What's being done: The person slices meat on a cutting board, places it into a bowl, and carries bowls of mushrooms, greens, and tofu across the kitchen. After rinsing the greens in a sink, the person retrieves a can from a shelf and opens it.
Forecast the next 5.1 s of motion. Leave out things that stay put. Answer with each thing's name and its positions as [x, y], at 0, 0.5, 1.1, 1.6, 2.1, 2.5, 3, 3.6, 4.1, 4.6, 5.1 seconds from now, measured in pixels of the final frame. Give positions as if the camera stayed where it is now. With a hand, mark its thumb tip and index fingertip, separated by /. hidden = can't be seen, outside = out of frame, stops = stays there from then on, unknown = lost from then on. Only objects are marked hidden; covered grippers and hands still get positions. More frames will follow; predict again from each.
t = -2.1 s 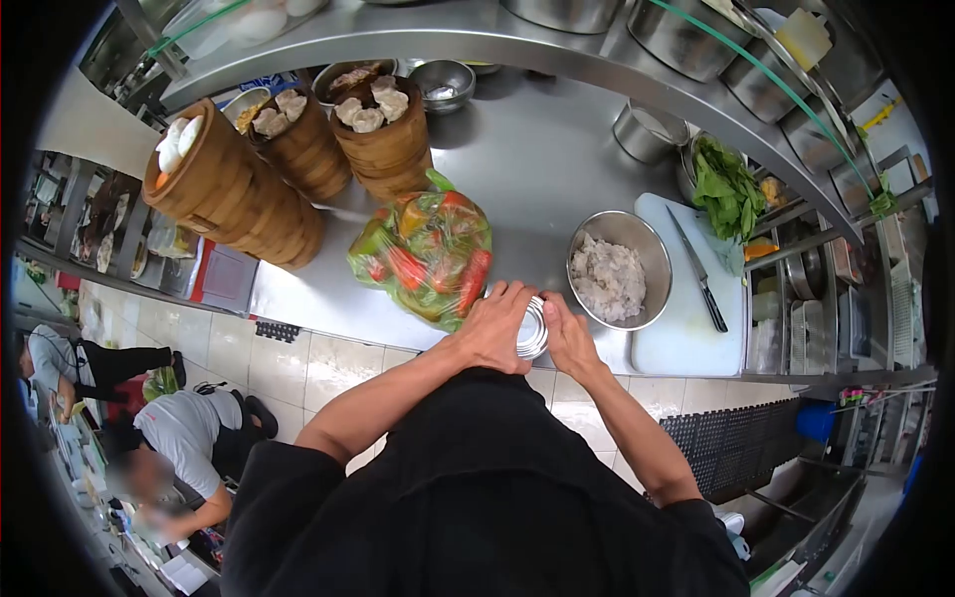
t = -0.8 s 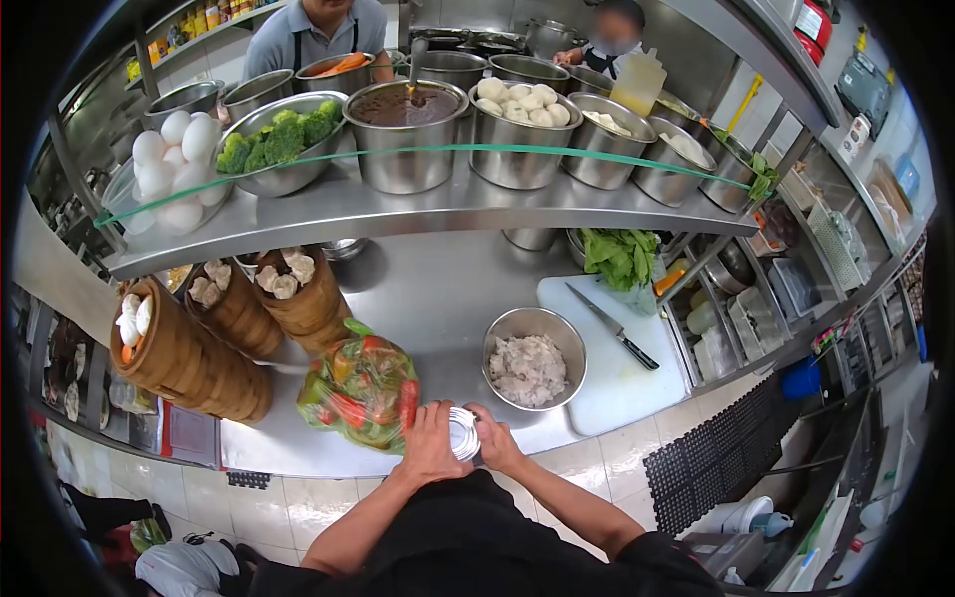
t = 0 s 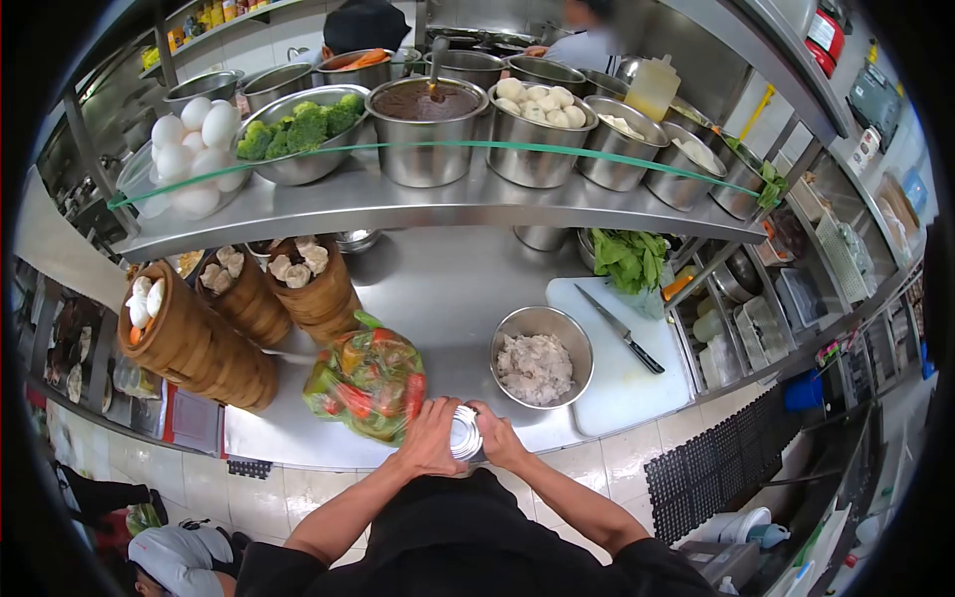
left hand: [461, 453]/[458, 398] [460, 447]/[461, 386] [459, 442]/[450, 386] [455, 444]/[455, 389] [448, 448]/[465, 396] [459, 442]/[454, 386] [462, 439]/[456, 387] [463, 445]/[464, 390] [461, 446]/[466, 392] [464, 436]/[453, 377] [463, 439]/[457, 386]

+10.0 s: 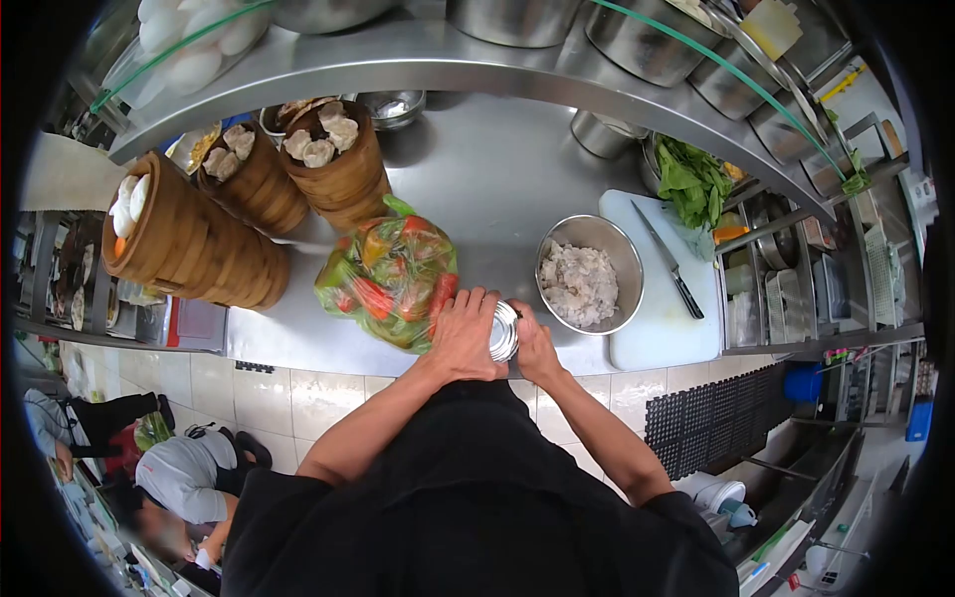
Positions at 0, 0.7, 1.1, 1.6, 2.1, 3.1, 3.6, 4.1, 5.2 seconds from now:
silver tin can: [500, 331] [498, 339] [496, 345] [482, 341] [494, 338] [493, 342] [491, 345] [493, 338] [491, 346]
left hand: [494, 355]/[496, 295] [490, 362]/[500, 305] [488, 367]/[502, 310] [477, 354]/[479, 266] [496, 358]/[491, 296] [489, 364]/[496, 307] [484, 368]/[505, 305] [498, 358]/[485, 295] [485, 368]/[492, 308]
right hand: [525, 317]/[512, 297] [519, 319]/[505, 304] [516, 322]/[503, 308] [521, 332]/[505, 311] [516, 325]/[511, 307] [514, 323]/[501, 304] [517, 332]/[501, 306] [517, 326]/[509, 306] [511, 324]/[495, 309]

